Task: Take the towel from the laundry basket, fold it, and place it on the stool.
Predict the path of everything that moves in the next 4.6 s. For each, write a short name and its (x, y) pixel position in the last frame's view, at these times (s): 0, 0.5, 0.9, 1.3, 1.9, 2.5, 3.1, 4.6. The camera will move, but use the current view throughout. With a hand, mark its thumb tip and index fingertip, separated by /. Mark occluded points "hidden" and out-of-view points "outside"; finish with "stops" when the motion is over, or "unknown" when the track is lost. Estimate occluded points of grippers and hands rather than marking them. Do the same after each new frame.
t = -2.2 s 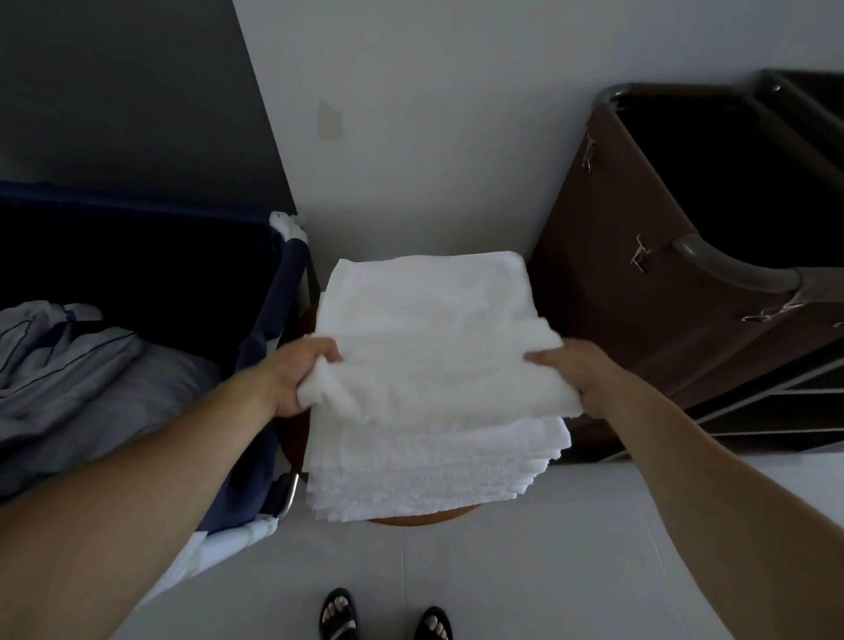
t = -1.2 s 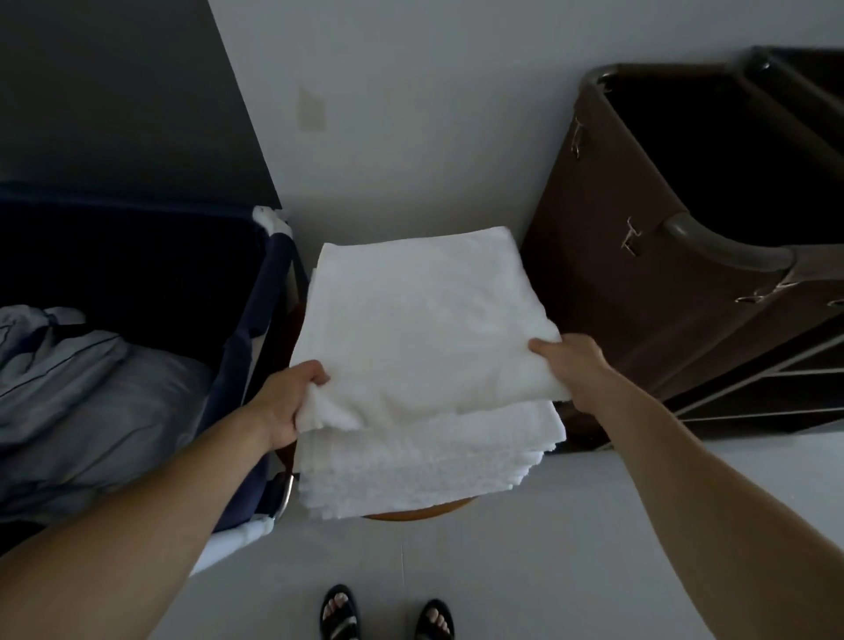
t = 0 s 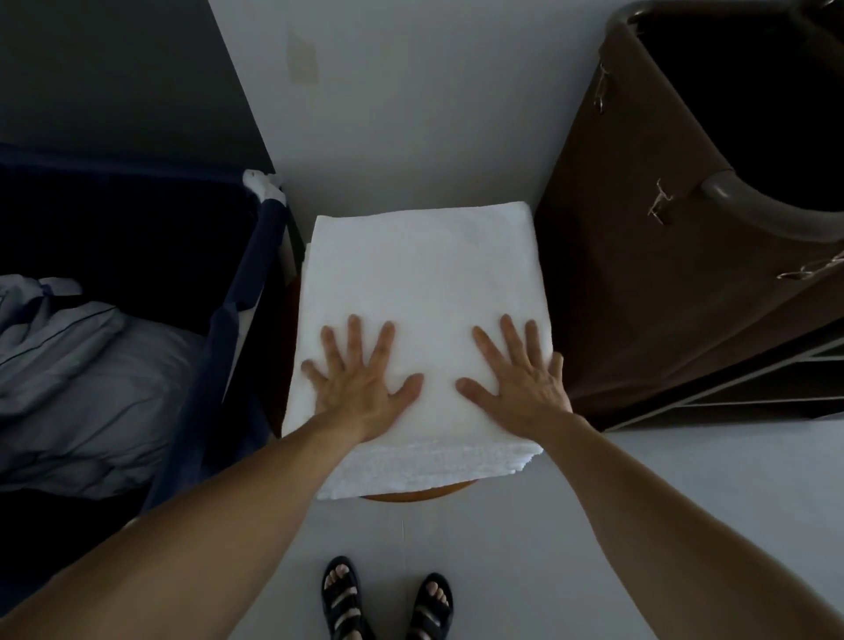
white towel: hidden hidden hidden (230, 416) (230, 416) (225, 418) (105, 333) (423, 314)
left hand: (419, 373)/(386, 322) (423, 380)/(392, 330) (263, 323)/(231, 274) (57, 313)/(31, 278) (159, 388)/(159, 362) (168, 395)/(177, 377) (89, 349)/(90, 280) (370, 214)/(367, 196)
right hand: (459, 380)/(478, 326) (463, 382)/(481, 332) (330, 330)/(350, 266) (91, 325)/(108, 267) (182, 419)/(215, 376) (219, 423)/(228, 413) (114, 313)/(128, 312) (476, 152)/(506, 134)

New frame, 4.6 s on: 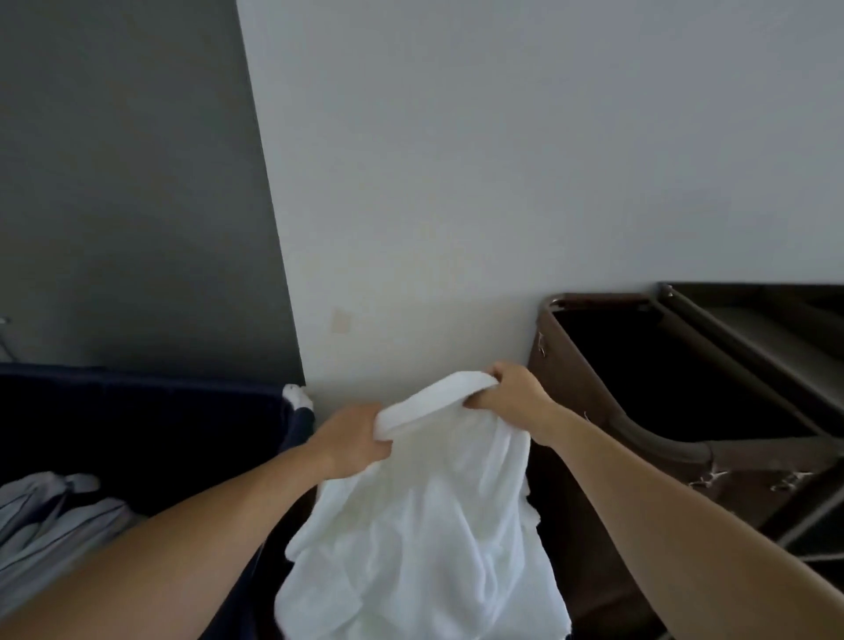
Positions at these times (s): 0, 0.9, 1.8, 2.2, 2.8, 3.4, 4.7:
white towel: (429, 521) (424, 522) (427, 467) (428, 474) (447, 479) (444, 495) (457, 485)
left hand: (391, 442)/(388, 428) (352, 627)/(363, 538) (353, 371)/(345, 363) (442, 345)/(435, 327) (424, 340)/(417, 342) (411, 350)/(417, 362) (388, 330)/(406, 337)
right hand: (460, 405)/(478, 394) outside/(382, 517) (498, 311)/(505, 306) (436, 348)/(445, 307) (424, 349)/(431, 317) (449, 365)/(432, 362) (431, 352)/(431, 317)

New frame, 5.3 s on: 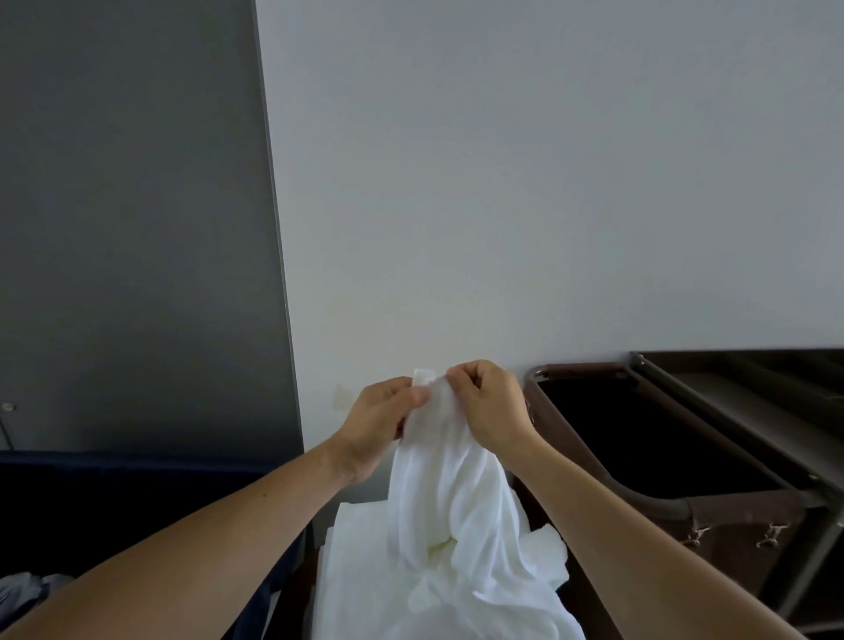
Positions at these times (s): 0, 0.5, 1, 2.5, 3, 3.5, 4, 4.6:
white towel: (468, 534) (458, 456) (406, 389) (415, 403) (415, 401) (427, 424) (481, 470) (412, 435)
left hand: (429, 388)/(427, 414) (418, 249)/(394, 277) (450, 194)/(412, 214) (418, 157)/(386, 168) (406, 161)/(376, 173) (378, 188)/(373, 165) (460, 327)/(485, 317) (381, 222)/(367, 239)
right hand: (453, 367)/(449, 373) (435, 353)/(450, 379) (464, 299)/(461, 303) (496, 444)/(511, 457) (497, 441)/(503, 462) (536, 417)/(541, 435) (460, 319)/(474, 333) (521, 403)/(519, 397)

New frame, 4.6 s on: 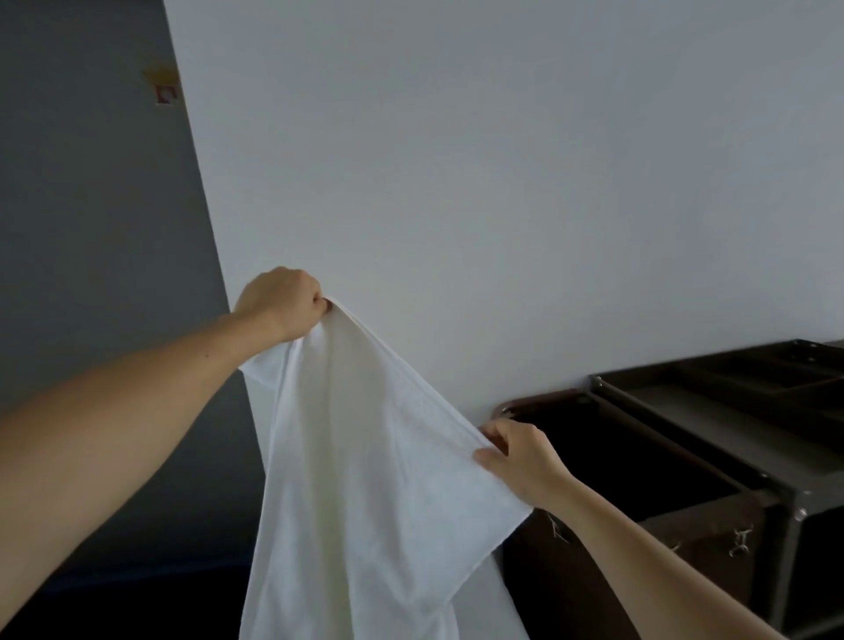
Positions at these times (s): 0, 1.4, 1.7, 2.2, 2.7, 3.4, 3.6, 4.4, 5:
white towel: (369, 501) (407, 548) (417, 571) (410, 588) (413, 591) (395, 527) (384, 489) (377, 355) (386, 374)
left hand: (317, 296)/(307, 312) (348, 369)/(347, 341) (371, 423)/(363, 430) (405, 432)/(409, 465) (393, 436)/(385, 454) (350, 323)/(350, 336) (302, 304)/(304, 319) (194, 202)/(193, 202) (232, 227)/(237, 226)
right hand: (475, 450)/(472, 444) (526, 576)/(530, 567) (476, 479)/(482, 470) (422, 434)/(416, 425) (459, 433)/(447, 420) (488, 526)/(488, 507) (497, 438)/(510, 455) (478, 120)/(485, 141) (501, 168)/(505, 194)

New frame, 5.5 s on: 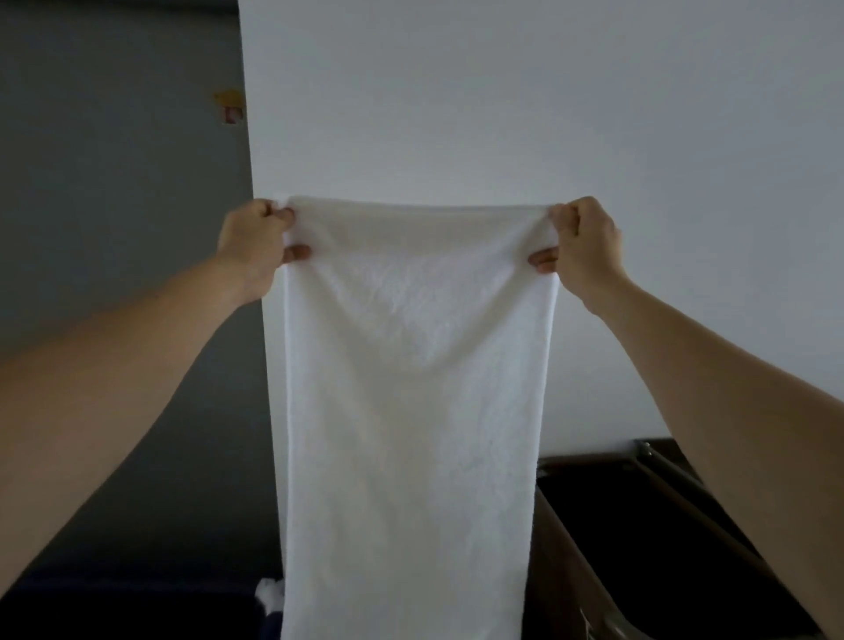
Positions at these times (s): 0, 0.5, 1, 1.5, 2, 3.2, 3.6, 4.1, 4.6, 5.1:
white towel: (415, 422) (411, 464) outside outside outside outside outside outside (411, 571) outside
left hand: (290, 212)/(294, 219) (244, 307)/(253, 308) (162, 634)/(191, 627) (296, 609)/(300, 616) outside outside outside outside (311, 573)/(313, 564) outside
right hand: (561, 205)/(558, 227) (595, 276)/(590, 302) (582, 539)/(597, 586) (498, 575)/(502, 593) outside outside outside outside (516, 529)/(524, 523) outside

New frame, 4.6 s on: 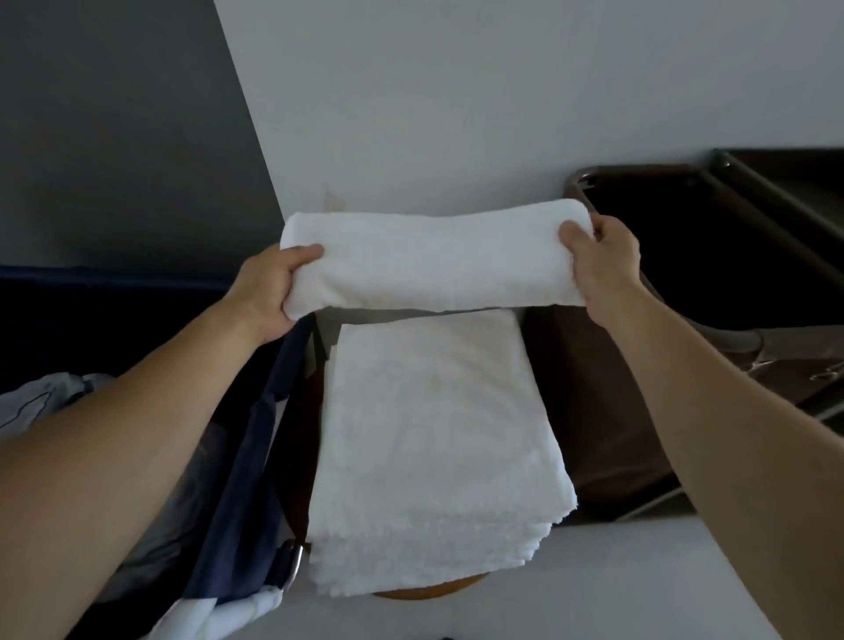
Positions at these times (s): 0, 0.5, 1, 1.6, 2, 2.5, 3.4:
white towel: (438, 259) (437, 402) (442, 405) (438, 404) stops
left hand: (324, 253)/(325, 246) (347, 457)/(349, 449) (355, 430)/(341, 437) (417, 423)/(388, 374) (437, 440)/(409, 398) (357, 448)/(360, 469) (353, 453)/(354, 484)
right hand: (566, 221)/(574, 218) (546, 422)/(556, 422) (550, 434)/(564, 441) (524, 425)/(555, 419) (522, 429)/(536, 449) (514, 447)/(514, 474) (522, 446)/(513, 468)

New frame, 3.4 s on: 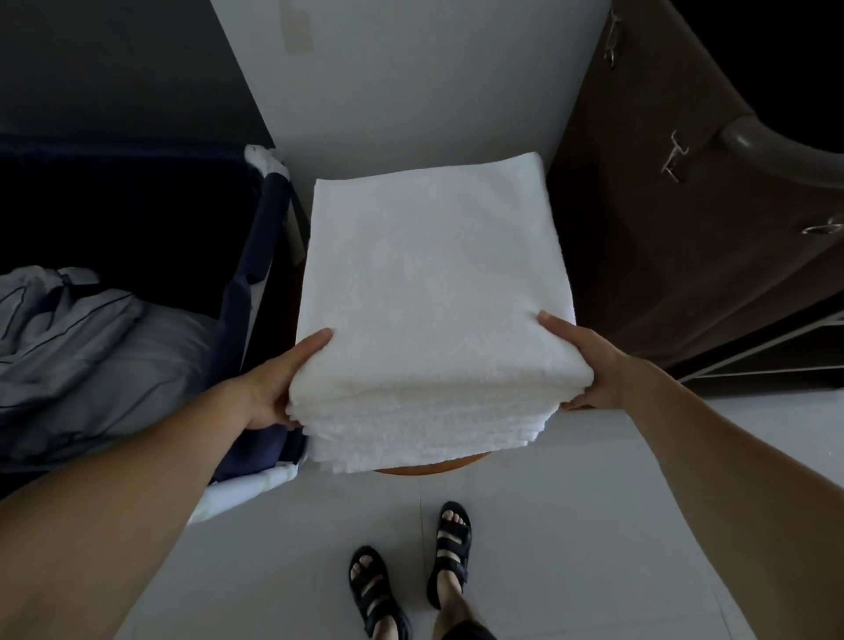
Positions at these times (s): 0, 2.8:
right hand: (535, 324)/(521, 350) (539, 225)/(524, 247)

